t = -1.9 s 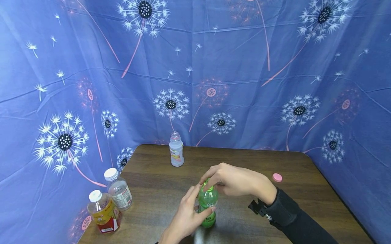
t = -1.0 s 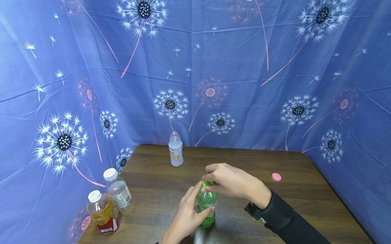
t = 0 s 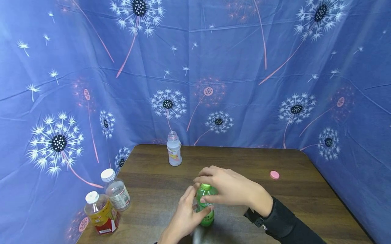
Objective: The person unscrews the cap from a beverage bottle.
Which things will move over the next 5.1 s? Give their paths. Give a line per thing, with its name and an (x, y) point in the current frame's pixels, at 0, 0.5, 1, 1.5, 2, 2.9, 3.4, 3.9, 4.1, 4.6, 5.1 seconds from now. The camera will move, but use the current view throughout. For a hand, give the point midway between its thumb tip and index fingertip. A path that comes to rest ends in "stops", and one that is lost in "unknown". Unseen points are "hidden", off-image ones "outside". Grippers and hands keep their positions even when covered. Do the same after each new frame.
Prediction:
green bottle cap: (206, 185) (209, 188) (208, 189) (208, 188) (207, 187) (209, 188) (209, 188) (208, 187) (208, 187) (209, 186) (199, 179)
right hand: (199, 193) (209, 193) (208, 193) (207, 194) (204, 192) (208, 194) (208, 194) (207, 195) (207, 194) (208, 192) (226, 187)

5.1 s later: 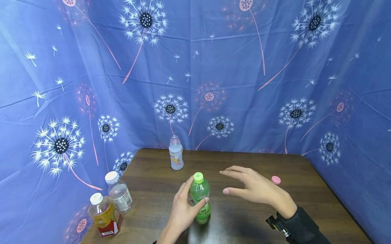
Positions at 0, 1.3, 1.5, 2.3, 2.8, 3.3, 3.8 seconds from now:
green plastic bottle: (201, 199) (156, 172) (152, 171) (141, 171) stops
green bottle cap: (199, 177) (152, 154) (147, 153) (135, 154) stops
left hand: (203, 188) (152, 163) (147, 163) (134, 164) (134, 163) (137, 163) (145, 152)
right hand: (224, 184) (280, 197) (290, 202) (312, 211) (310, 211) (309, 210) (305, 209)

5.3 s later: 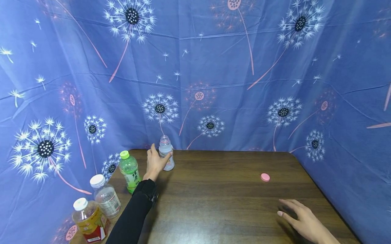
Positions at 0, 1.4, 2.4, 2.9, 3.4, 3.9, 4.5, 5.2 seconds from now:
pale translucent drink bottle: (166, 154) (175, 155) (200, 182) (206, 199) (209, 210) stops
left hand: (161, 149) (175, 149) (202, 178) (210, 194) (212, 203) (213, 206) stops
right hand: (281, 210) (278, 205) (267, 193) (261, 188) (259, 185) (260, 174) (262, 171) (263, 177)

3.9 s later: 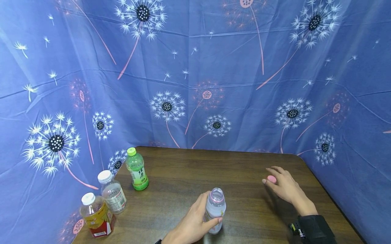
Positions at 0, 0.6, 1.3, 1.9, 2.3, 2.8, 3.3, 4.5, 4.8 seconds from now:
pink bottle cap: (272, 179) (270, 178) (268, 176) (269, 175) (270, 171) (263, 163) (247, 163) (217, 193) (217, 194)
right hand: (268, 176) (269, 173) (270, 179) (271, 178) (269, 172) (262, 162) (246, 163) (213, 196) (213, 198)

